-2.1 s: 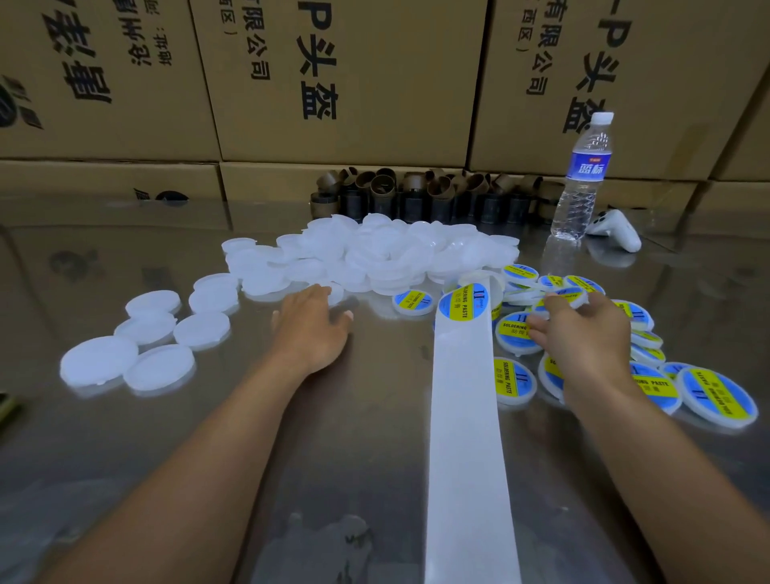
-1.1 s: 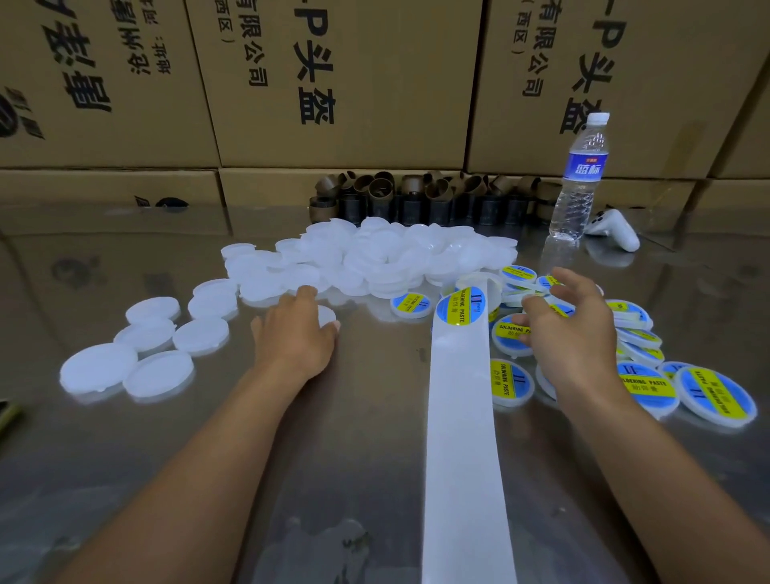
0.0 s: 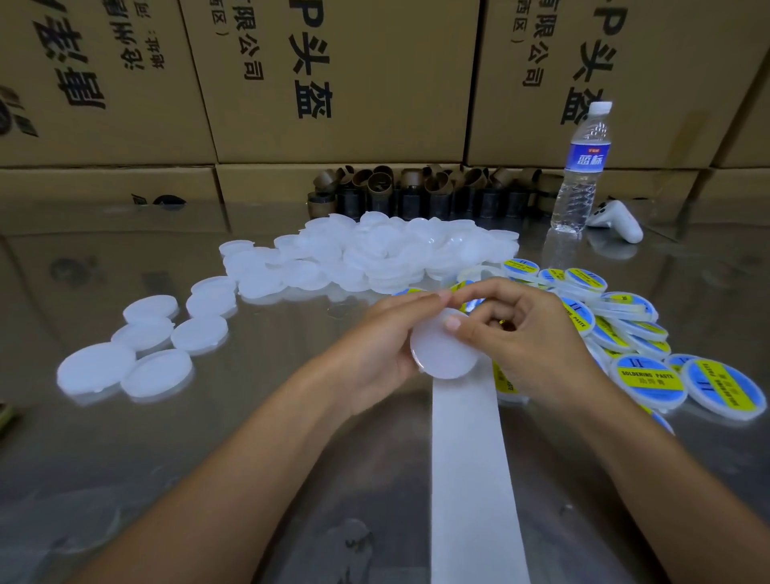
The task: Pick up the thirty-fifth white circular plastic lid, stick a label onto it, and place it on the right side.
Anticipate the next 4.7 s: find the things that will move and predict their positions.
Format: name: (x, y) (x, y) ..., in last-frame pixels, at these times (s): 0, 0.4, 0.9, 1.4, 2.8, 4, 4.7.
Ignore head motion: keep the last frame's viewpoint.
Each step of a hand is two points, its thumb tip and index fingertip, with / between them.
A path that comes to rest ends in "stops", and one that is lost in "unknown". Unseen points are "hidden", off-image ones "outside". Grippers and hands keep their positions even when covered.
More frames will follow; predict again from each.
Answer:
white round plastic lid: (445, 344) (445, 343) (401, 315) (416, 350) (400, 352) (389, 318) (432, 336)
label roll with white backing strip: (467, 397) (467, 397) (472, 388) (454, 393) (426, 397) (456, 394) (456, 394)
round blue and yellow sticker: (462, 293) (462, 293) (465, 300) (459, 314) (439, 336) (435, 282) (469, 268)
left hand: (453, 297)/(469, 308) (445, 307)/(476, 311) (384, 291)/(412, 293) (429, 301)/(452, 317) (426, 305)/(438, 313) (399, 277)/(401, 282) (408, 270)/(451, 304)
right hand: (440, 317)/(446, 303) (442, 309)/(475, 310) (486, 286)/(472, 255) (467, 309)/(472, 284) (452, 301)/(435, 322) (464, 291)/(435, 270) (467, 288)/(478, 249)

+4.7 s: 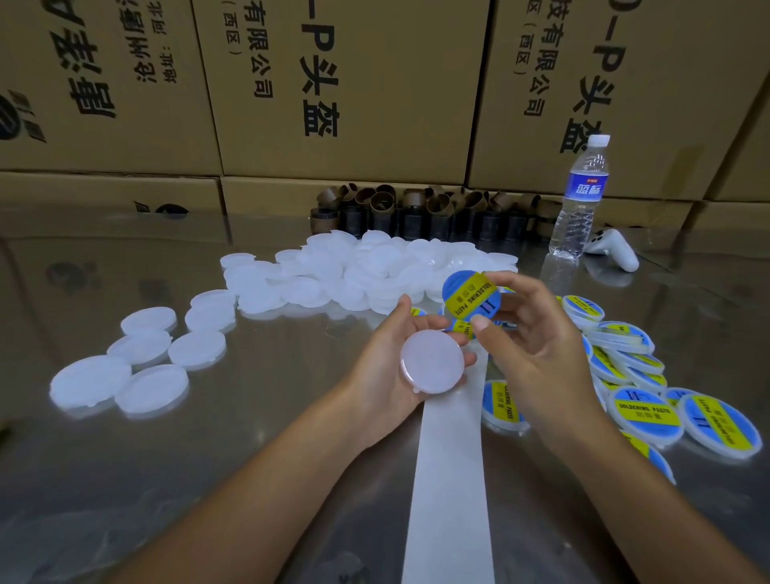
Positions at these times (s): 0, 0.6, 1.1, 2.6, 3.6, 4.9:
white round plastic lid: (432, 361) (436, 370) (438, 372) (445, 357) (432, 346) (447, 322)
round blue and yellow sticker: (470, 296) (443, 368) (440, 370) (448, 352) (432, 346) (447, 322)
left hand: (410, 294)/(452, 330) (411, 293)/(464, 331) (410, 293)/(458, 328) (445, 382)/(483, 333) (443, 322)/(458, 304) (440, 323)/(450, 320)
right hand: (468, 316)/(481, 279) (436, 349)/(419, 345) (432, 357)/(412, 348) (438, 342)/(419, 311) (444, 328)/(452, 324) (457, 329)/(456, 292)

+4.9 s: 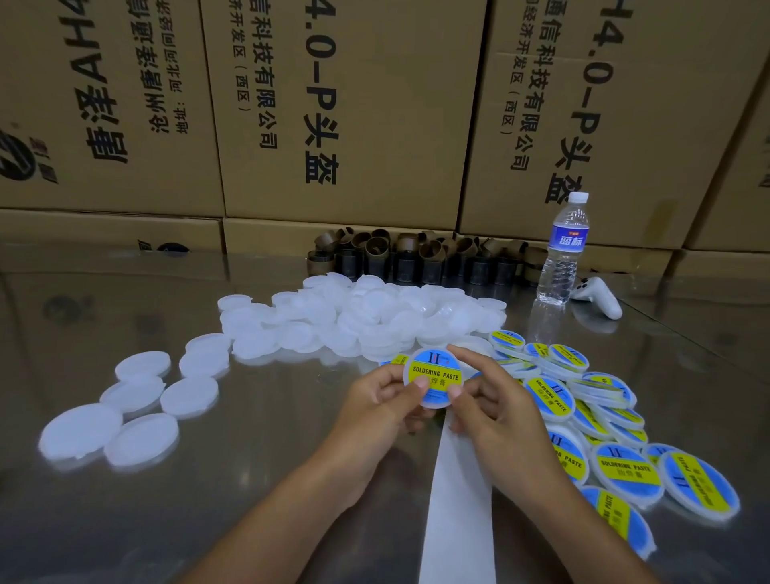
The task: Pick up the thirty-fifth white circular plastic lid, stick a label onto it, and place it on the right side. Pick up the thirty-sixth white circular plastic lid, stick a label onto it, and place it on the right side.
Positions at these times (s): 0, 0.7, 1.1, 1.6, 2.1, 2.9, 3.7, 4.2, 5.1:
white round plastic lid: (433, 377) (519, 356) (551, 380) (536, 386) (536, 386) hidden hidden hidden hidden
white round plastic lid: hidden hidden hidden hidden hidden (391, 326) (449, 381) (424, 409) (423, 398)
round blue and yellow sticker: (433, 377) (519, 355) (551, 377) (536, 386) (536, 386) hidden hidden hidden hidden
left hand: (427, 378)/(437, 374) (408, 378)/(414, 378) (402, 378)/(409, 373) (373, 371)/(385, 363) (397, 334)/(387, 311) (402, 328)/(379, 311) (463, 411)/(451, 338) (429, 374)/(449, 390) (443, 389)/(439, 379)
right hand: (443, 383)/(442, 350) (523, 360)/(528, 326) (549, 376)/(582, 372) (533, 378)/(552, 363) (514, 372)/(530, 353) (505, 372)/(522, 355) (452, 369)/(448, 358) (438, 408)/(424, 405) (440, 388)/(439, 371)

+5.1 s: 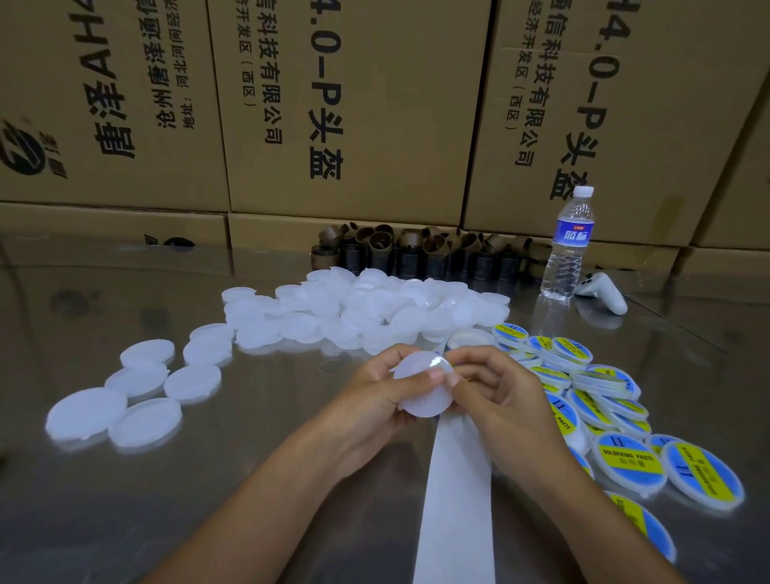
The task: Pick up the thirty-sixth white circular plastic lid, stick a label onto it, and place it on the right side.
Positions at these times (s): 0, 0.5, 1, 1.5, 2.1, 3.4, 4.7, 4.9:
white round plastic lid: (423, 384) (406, 380) (392, 375) (390, 383) (394, 391) (397, 394) (417, 389) (425, 395)
label roll with white backing strip: (460, 470) (460, 470) (466, 445) (464, 447) (434, 463) (434, 471) (475, 479) (475, 479)
round blue and yellow sticker: (473, 381) (473, 381) (469, 384) (460, 380) (438, 394) (438, 406) (449, 362) (438, 391)
left hand: (443, 374)/(440, 365) (425, 360)/(436, 351) (403, 349)/(411, 339) (407, 357)/(414, 350) (432, 386)/(419, 364) (425, 377)/(428, 365) (391, 328)/(443, 357) (396, 329)/(448, 362)
right hand: (441, 374)/(440, 357) (492, 365)/(483, 349) (471, 375)/(493, 367) (467, 374)/(484, 357) (442, 379)/(457, 378) (445, 400)/(436, 396) (455, 360)/(444, 339) (434, 374)/(421, 371)

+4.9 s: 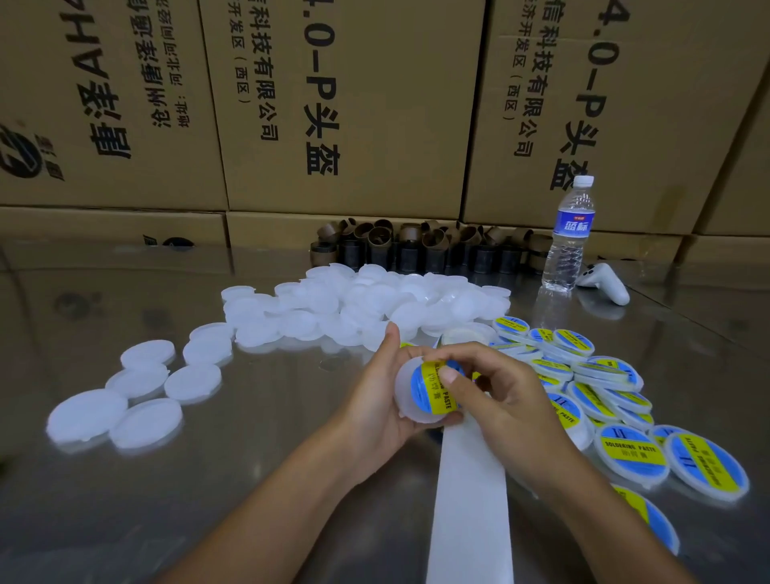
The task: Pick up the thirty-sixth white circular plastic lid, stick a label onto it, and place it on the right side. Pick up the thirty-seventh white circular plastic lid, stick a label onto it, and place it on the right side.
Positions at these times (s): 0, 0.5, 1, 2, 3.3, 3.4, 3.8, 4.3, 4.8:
white round plastic lid: (425, 390) (431, 395) (434, 398) (447, 394) (420, 374) (420, 371) (441, 374) (435, 364) (437, 352)
round blue and yellow sticker: (437, 387) (434, 398) (435, 400) (448, 390) (420, 374) (420, 371) (441, 374) (435, 364) (437, 352)
left hand: (394, 324)/(448, 357) (400, 326)/(451, 360) (404, 328)/(456, 365) (452, 418)/(477, 368) (435, 344)/(458, 346) (432, 341)/(454, 338) (434, 341)/(461, 357) (439, 352)/(447, 351) (437, 361)/(442, 347)
right hand: (432, 369)/(419, 367) (427, 384)/(413, 384) (430, 383)/(411, 382) (442, 372)/(422, 362) (443, 353)/(447, 363) (435, 361)/(439, 370) (454, 348)/(446, 363) (437, 363)/(445, 354) (439, 366)/(448, 340)

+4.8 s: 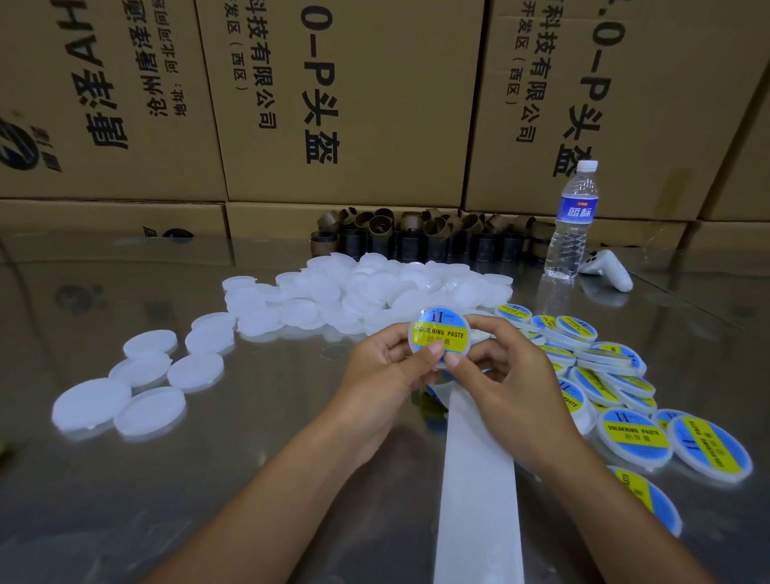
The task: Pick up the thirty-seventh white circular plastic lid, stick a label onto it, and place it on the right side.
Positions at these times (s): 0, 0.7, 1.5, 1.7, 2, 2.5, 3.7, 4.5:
white round plastic lid: (439, 337) (545, 347) (530, 335) hidden hidden hidden hidden hidden
white round plastic lid: hidden hidden (382, 316) (394, 321) (403, 318) (427, 311) (419, 351) (387, 346)
label roll with white backing strip: (478, 458) (478, 458) (478, 458) (478, 458) (478, 458) (478, 458) (478, 458) (457, 469)
round blue and yellow sticker: (439, 337) (545, 346) (530, 335) hidden hidden hidden hidden hidden
left hand: (439, 347)/(444, 334) (397, 335)/(402, 323) (382, 309)/(385, 297) (396, 313)/(393, 308) (389, 320)/(382, 332) (400, 298)/(424, 299) (428, 322)/(439, 313) (394, 320)/(399, 306)
right hand: (442, 351)/(451, 326) (562, 345)/(563, 317) (492, 341)/(504, 317) (488, 341)/(497, 316) (491, 339)/(500, 318) (471, 335)/(465, 325) (439, 351)/(437, 355) (405, 400)/(430, 390)

